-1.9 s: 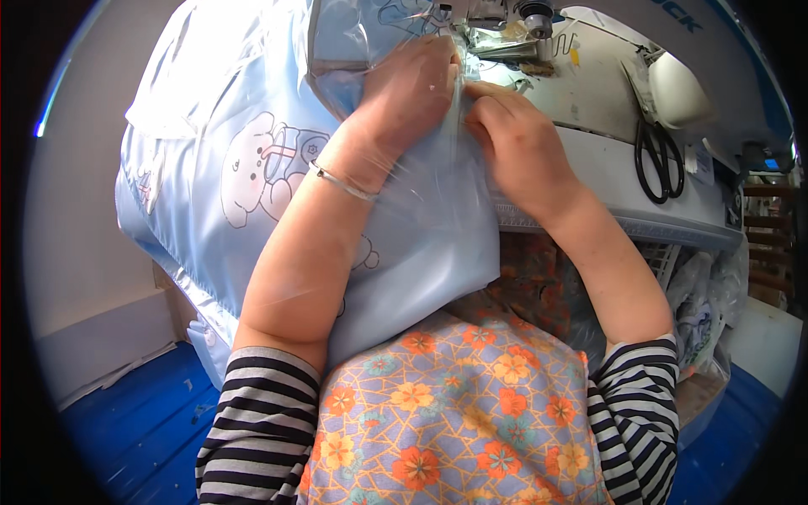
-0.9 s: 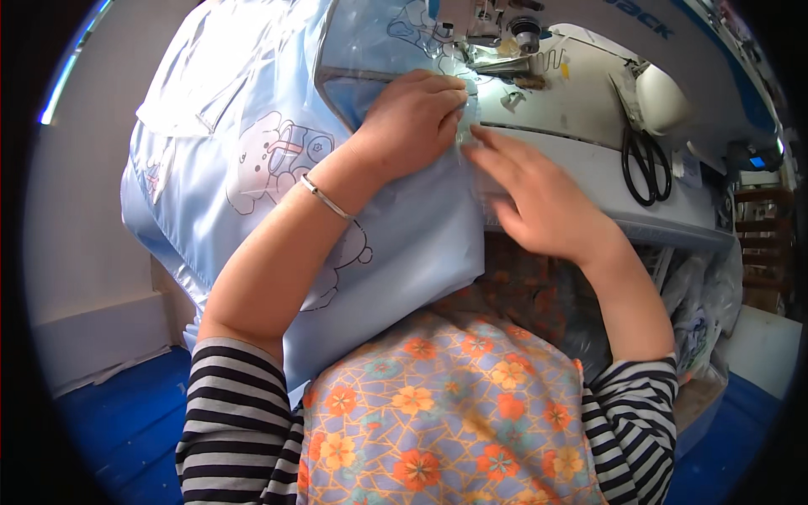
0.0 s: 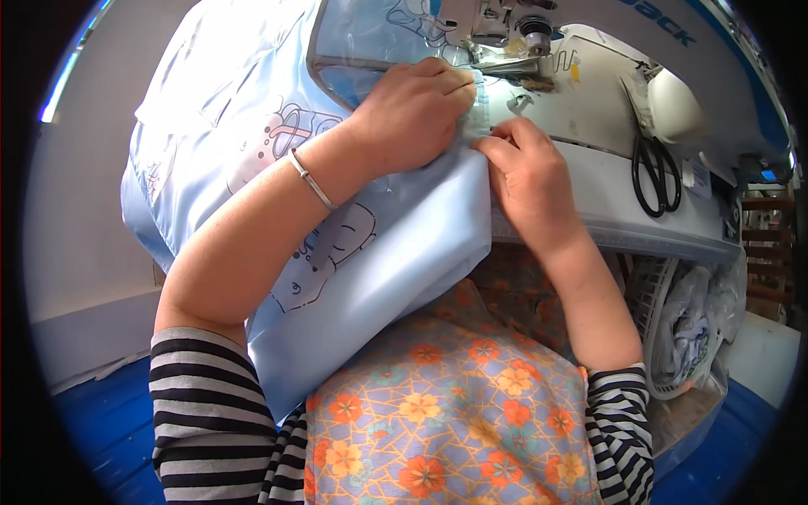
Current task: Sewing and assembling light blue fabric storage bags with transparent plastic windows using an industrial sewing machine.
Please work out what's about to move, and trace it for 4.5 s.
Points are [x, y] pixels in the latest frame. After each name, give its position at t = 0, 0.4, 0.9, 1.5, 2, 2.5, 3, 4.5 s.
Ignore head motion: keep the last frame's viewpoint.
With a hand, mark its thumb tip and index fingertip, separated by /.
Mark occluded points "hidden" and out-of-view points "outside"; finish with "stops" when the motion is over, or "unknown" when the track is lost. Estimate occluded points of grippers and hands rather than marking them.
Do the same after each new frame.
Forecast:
light blue bear-print fabric bag with clear plastic window: [338, 183] [329, 195] [327, 190] [326, 193] [330, 195] [329, 191] [337, 196] [346, 226]
left hand: [451, 112]/[472, 91] [444, 115]/[469, 91] [443, 116]/[469, 82] [451, 107]/[468, 83] [443, 98]/[467, 79] [445, 101]/[463, 84] [452, 108]/[470, 87] [362, 165]/[357, 123]
right hand: [496, 153]/[482, 141] [503, 127]/[485, 104] [506, 90]/[494, 74] [505, 106]/[498, 83] [529, 59]/[528, 49] [507, 127]/[503, 102] [481, 174]/[469, 155] [539, 136]/[519, 141]

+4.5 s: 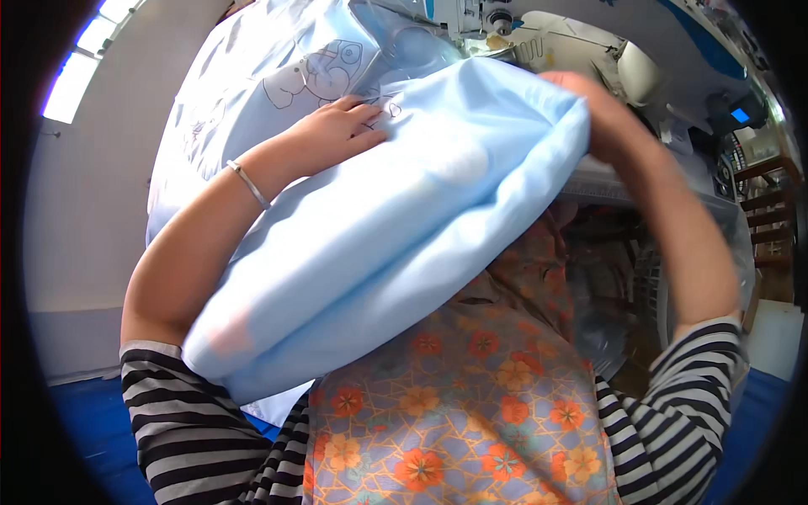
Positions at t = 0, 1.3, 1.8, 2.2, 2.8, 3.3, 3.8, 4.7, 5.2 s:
light blue bear-print fabric bag with clear plastic window: [366, 189] [372, 165] [371, 153] [365, 155] [362, 159] [355, 150] [361, 144] [355, 149] [351, 145]
left hand: [380, 140]/[375, 111] [455, 90]/[465, 83] [447, 79]/[461, 72] [444, 75]/[459, 71] [424, 72]/[430, 70] [444, 68]/[449, 66] [459, 76]/[460, 81] [453, 75]/[454, 77] [460, 78]/[459, 85]
right hand: [521, 102]/[507, 112] [492, 118]/[486, 111] [470, 102]/[471, 94] [484, 115]/[474, 99] [464, 106]/[471, 93] [469, 112]/[465, 95] [472, 110]/[473, 100] [471, 97]/[471, 92] [472, 107]/[472, 101]

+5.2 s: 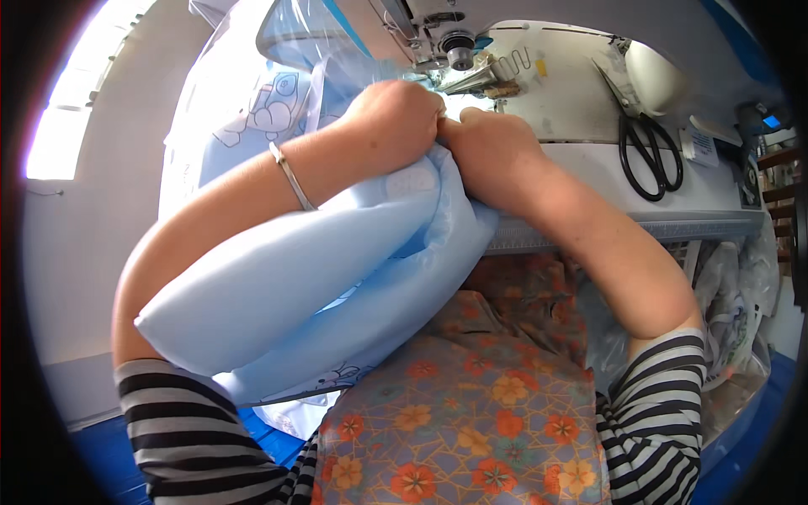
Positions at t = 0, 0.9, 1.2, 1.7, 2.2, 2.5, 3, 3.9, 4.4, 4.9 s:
light blue bear-print fabric bag with clear plastic window: [322, 217] [312, 245] [305, 243] [305, 257] [293, 220] [288, 259] [314, 286] [374, 269] [363, 248] [338, 209]
left hand: [430, 114]/[432, 118] [333, 237]/[327, 204] [228, 121]/[239, 100] [340, 244]/[311, 180] [298, 129]/[278, 126] [350, 125]/[322, 121] [411, 255]/[382, 242] [371, 234]/[365, 228] [285, 139]/[289, 124] [310, 92]/[282, 50]
right hand: [449, 148]/[450, 136] [467, 148]/[452, 125] [390, 235]/[376, 215] [355, 149]/[339, 148] [377, 185]/[389, 164] [349, 292]/[339, 279] [455, 213]/[425, 224] [514, 176]/[479, 140] [476, 173]/[455, 164] [460, 198]/[453, 186]

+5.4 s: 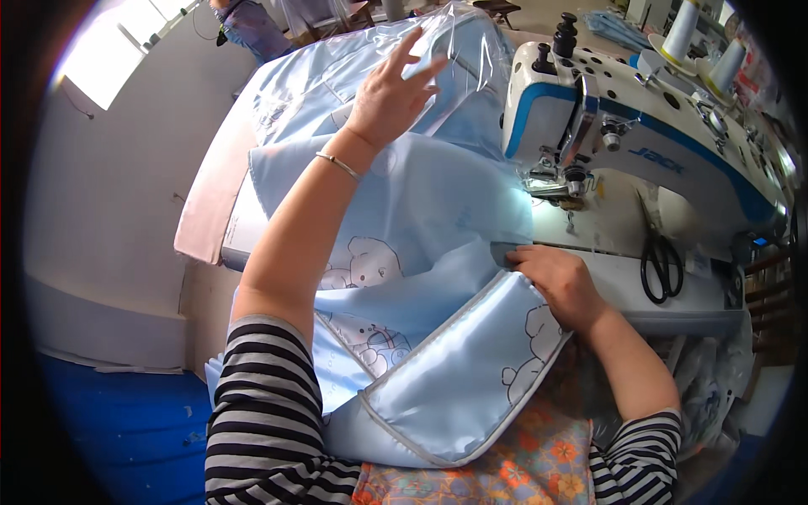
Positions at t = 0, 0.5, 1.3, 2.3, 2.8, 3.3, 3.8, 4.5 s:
light blue bear-print fabric bag with clear plastic window: [417, 259] [402, 276] [374, 284] [413, 313] [403, 320] [407, 304] [402, 315] [414, 312]
left hand: [434, 93]/[438, 59] [473, 342]/[466, 339] [266, 106]/[281, 104] [441, 245]/[432, 213] [429, 135]/[428, 119] [439, 255]/[447, 247] [436, 260]/[447, 252] [508, 234]/[509, 230]
right hand: [526, 281]/[521, 269] [536, 272]/[525, 247] [530, 285]/[523, 275] [521, 295]/[510, 282] [520, 292]/[514, 280] [507, 291]/[501, 277] [520, 290]/[516, 280] [532, 294]/[515, 276]

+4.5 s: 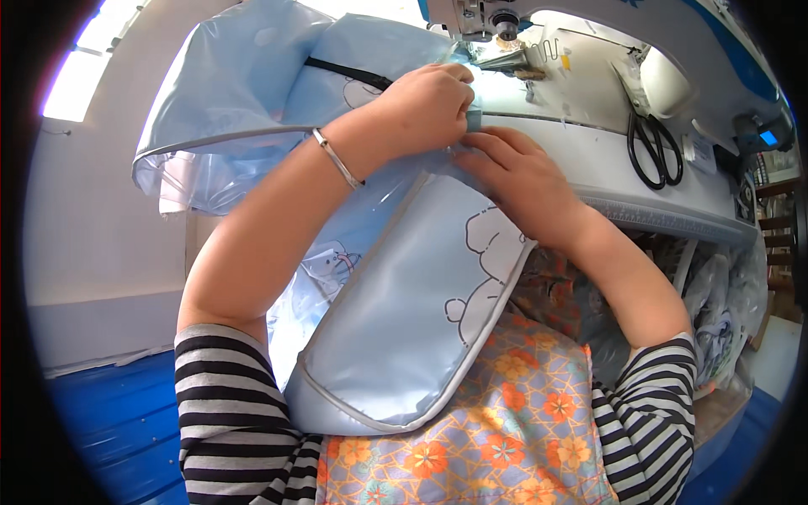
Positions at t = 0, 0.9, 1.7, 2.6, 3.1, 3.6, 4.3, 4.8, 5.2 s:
light blue bear-print fabric bag with clear plastic window: [360, 208] [364, 184] [367, 182] [374, 177] [384, 183] [386, 165] [391, 167] [388, 175] [388, 165]
left hand: [457, 113]/[460, 111] [455, 122]/[462, 120] [466, 140]/[466, 127] [463, 123]/[470, 100] [467, 102]/[479, 93] [463, 89]/[473, 83] [455, 84]/[475, 79] [448, 86]/[467, 78] [345, 175]/[317, 121]
right hand: [494, 176]/[466, 153] [488, 136]/[480, 125] [487, 188]/[477, 175] [520, 166]/[505, 149] [518, 150]/[508, 136] [517, 121]/[513, 120] [518, 117]/[496, 102] [497, 125]/[473, 95] [491, 119]/[470, 84]

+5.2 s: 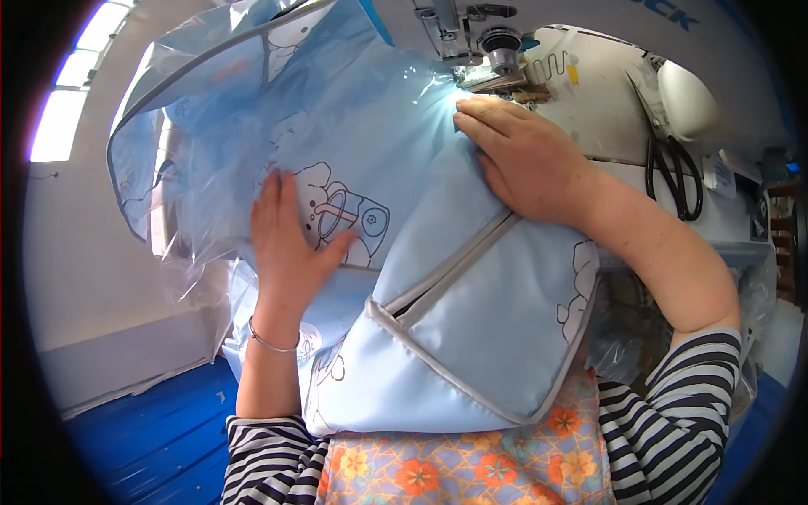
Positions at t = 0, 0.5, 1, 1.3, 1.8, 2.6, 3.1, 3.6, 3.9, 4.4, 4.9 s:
light blue bear-print fabric bag with clear plastic window: [372, 221] [362, 223] [370, 214] [363, 219] [358, 221] [360, 221] [358, 204] [358, 189] [356, 192] [386, 208] [303, 206]
left hand: [328, 228]/[287, 175] [322, 221]/[322, 219] [355, 133]/[367, 111] [374, 90]/[400, 67] [430, 118]/[431, 109] [456, 129]/[454, 135] [454, 126]/[451, 123] [454, 121]/[449, 122] [450, 119]/[445, 119] [385, 366]/[402, 276] [277, 162]/[284, 155]
right hand: [487, 153]/[458, 114] [472, 153]/[452, 113] [461, 166]/[453, 127] [467, 192]/[442, 145] [463, 191]/[447, 139] [488, 186]/[460, 135] [500, 186]/[468, 145] [483, 184]/[460, 145] [476, 186]/[459, 155] [446, 169]/[444, 148] [389, 191]/[399, 147]

